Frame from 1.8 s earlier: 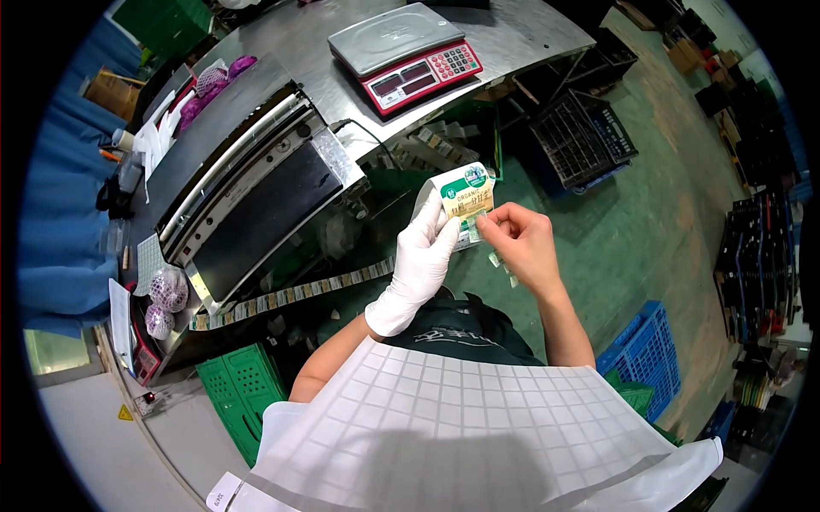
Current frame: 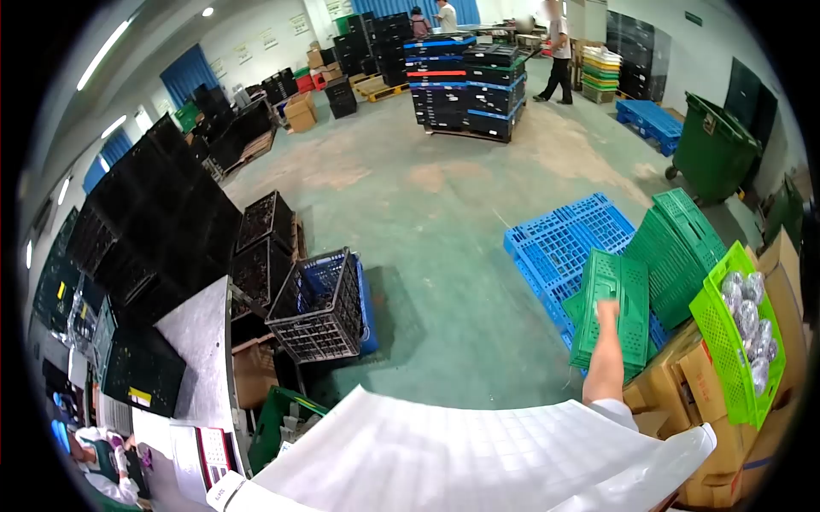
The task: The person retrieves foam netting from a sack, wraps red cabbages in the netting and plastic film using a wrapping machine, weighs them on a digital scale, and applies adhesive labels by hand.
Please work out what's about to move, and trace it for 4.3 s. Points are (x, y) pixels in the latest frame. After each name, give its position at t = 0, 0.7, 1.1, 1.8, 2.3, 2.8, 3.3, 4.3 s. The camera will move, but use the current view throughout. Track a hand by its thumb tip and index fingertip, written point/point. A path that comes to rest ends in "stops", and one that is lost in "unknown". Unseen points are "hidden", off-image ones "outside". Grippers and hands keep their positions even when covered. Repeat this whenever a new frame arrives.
strip of green and white product labels: hidden hidden (296, 477) (310, 469) (289, 482) outside outside (307, 504)
bunch of small green stickers: hidden (429, 435) (437, 450) (449, 442) (354, 488) (324, 511) (330, 509) (342, 505)
right hand: (599, 296)/(598, 301) (423, 429)/(424, 428) (431, 447)/(430, 446) (444, 438)/(444, 438) (328, 481)/(330, 477) outside/(309, 506) outside (309, 502)/(313, 498)

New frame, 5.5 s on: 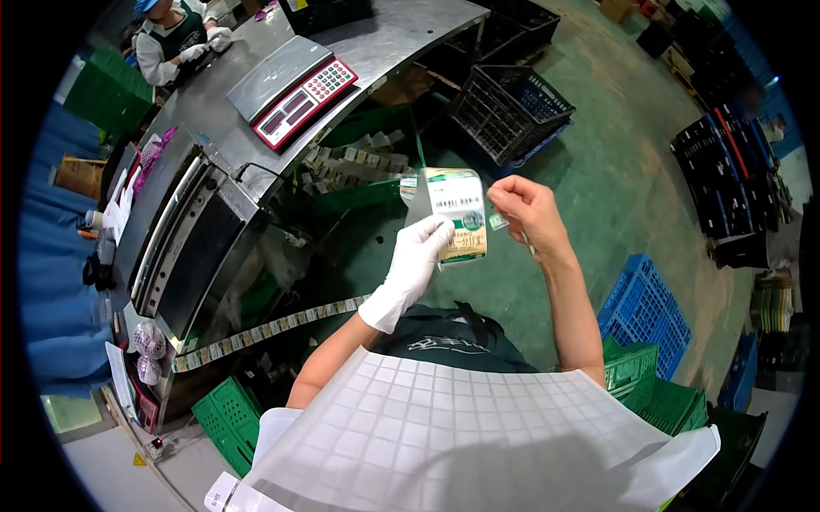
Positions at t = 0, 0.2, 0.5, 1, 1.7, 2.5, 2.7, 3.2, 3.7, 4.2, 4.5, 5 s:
strip of green and white product labels: (456, 215) (449, 218) (443, 214) (441, 213) (443, 211) (419, 208) (412, 206) (382, 197) (345, 168) (342, 99) (341, 91) (321, 101)
bunch of small green stickers: (505, 227) (519, 259) (515, 256) (508, 252) (498, 245) (469, 248) (464, 244) (450, 235) hidden hidden hidden hidden
left hand: (454, 231)/(460, 226) (434, 208)/(443, 199) (428, 200)/(439, 192) (426, 197)/(437, 191) (424, 205)/(430, 195) (401, 194)/(412, 184) (393, 191)/(403, 181) (341, 168)/(370, 164) (330, 158)/(343, 153) (328, 97)/(335, 95) (322, 88)/(331, 86) (296, 98)/(303, 93)
right hand: (492, 193)/(493, 201) (482, 213)/(486, 207) (468, 233)/(472, 215) (472, 214)/(492, 198) (480, 212)/(483, 191) (447, 224)/(446, 203) (437, 218)/(440, 197) (394, 202)/(404, 203) (361, 161)/(355, 145) (365, 87)/(360, 75) (360, 85)/(355, 75) (337, 100)/(334, 93)

